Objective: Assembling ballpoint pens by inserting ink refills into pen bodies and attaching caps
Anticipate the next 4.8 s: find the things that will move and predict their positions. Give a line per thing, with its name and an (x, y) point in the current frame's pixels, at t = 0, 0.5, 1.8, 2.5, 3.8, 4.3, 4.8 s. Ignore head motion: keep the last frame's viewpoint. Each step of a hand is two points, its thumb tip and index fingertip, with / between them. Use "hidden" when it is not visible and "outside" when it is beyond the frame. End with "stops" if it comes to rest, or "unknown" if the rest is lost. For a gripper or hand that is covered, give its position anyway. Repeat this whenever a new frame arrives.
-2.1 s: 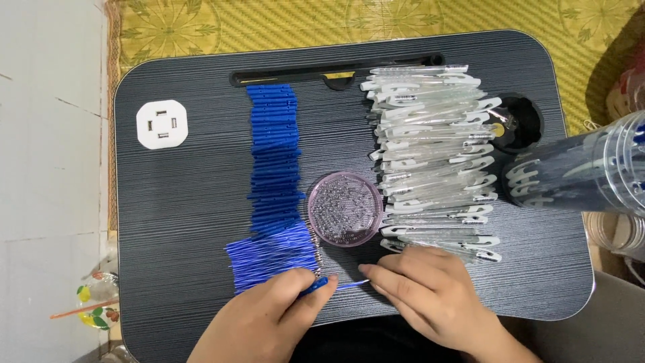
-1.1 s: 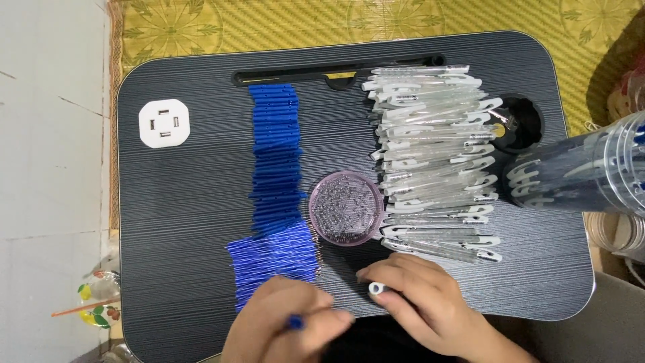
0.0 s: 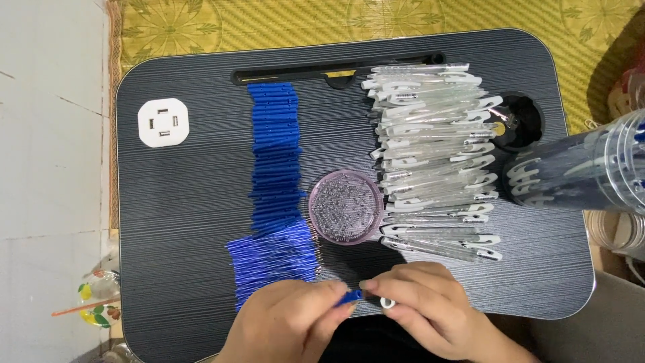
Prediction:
clear pen barrel with white clip: (387, 302) (366, 303) hidden (375, 296) hidden hidden hidden
clear pen barrel with white clip: (439, 249) (439, 249) (439, 249) (439, 249) (439, 249) (423, 265) (422, 255)
left hand: (346, 308)/(345, 299) (357, 304)/(341, 316) (369, 287)/(339, 309) (371, 289)/(343, 307) (333, 270)/(320, 281) (343, 222)/(346, 218) (335, 223)/(351, 223)
right hand: (386, 308)/(370, 284) (367, 309)/(355, 281) (371, 304)/(361, 273) (369, 307)/(366, 284) (539, 244)/(537, 240) (437, 268)/(438, 258) (428, 257)/(421, 239)

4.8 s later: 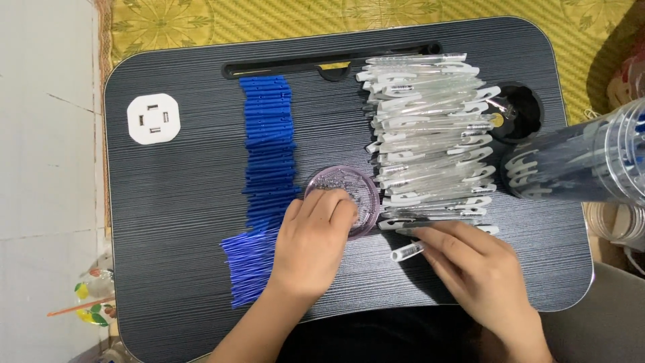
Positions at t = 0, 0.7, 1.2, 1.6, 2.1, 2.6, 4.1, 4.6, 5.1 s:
clear pen barrel with white clip: (415, 249) (408, 233) (400, 251) (433, 254) (426, 256) (395, 237) (388, 246) (384, 249) (383, 258)
blue ink refill: hidden hidden hidden hidden (271, 226) (313, 247) hidden hidden hidden
blue pen plunger: hidden hidden hidden hidden hidden hidden (311, 239) (335, 248) (340, 257)
left hand: (329, 218)/(345, 218) (364, 256)/(361, 260) (360, 274)/(351, 249) (250, 235)/(239, 232) (237, 238)/(227, 241) (275, 256)/(261, 254) (302, 252)/(303, 233) (324, 258)/(321, 253) (326, 261)/(324, 256)
right hand: (423, 250)/(416, 233) (423, 225)/(415, 217) (409, 249)/(398, 231) (414, 257)/(409, 240) (410, 257)/(405, 244) (402, 232)/(397, 222) (395, 247)/(381, 222) (392, 253)/(377, 223) (393, 263)/(374, 236)

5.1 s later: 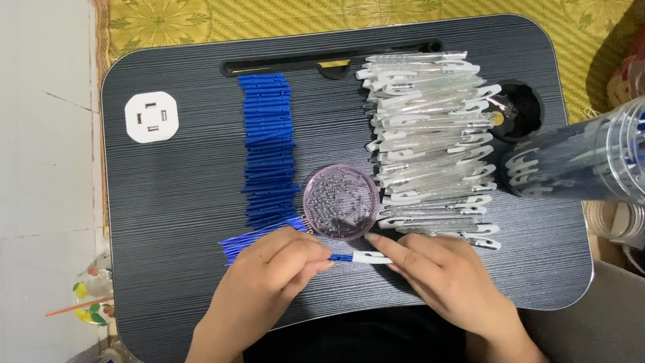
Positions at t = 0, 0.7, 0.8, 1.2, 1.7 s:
clear pen barrel with white clip: (383, 259) (389, 267) (385, 271) (375, 265) (365, 259)
left hand: (326, 262)/(324, 257) (323, 272)/(335, 265) (328, 276)/(336, 270) (348, 272)/(337, 269) (338, 252)/(316, 273)
right hand: (393, 264)/(374, 237) (400, 276)/(375, 252) (397, 279)/(371, 257) (384, 276)/(368, 250) (390, 265)/(375, 250)

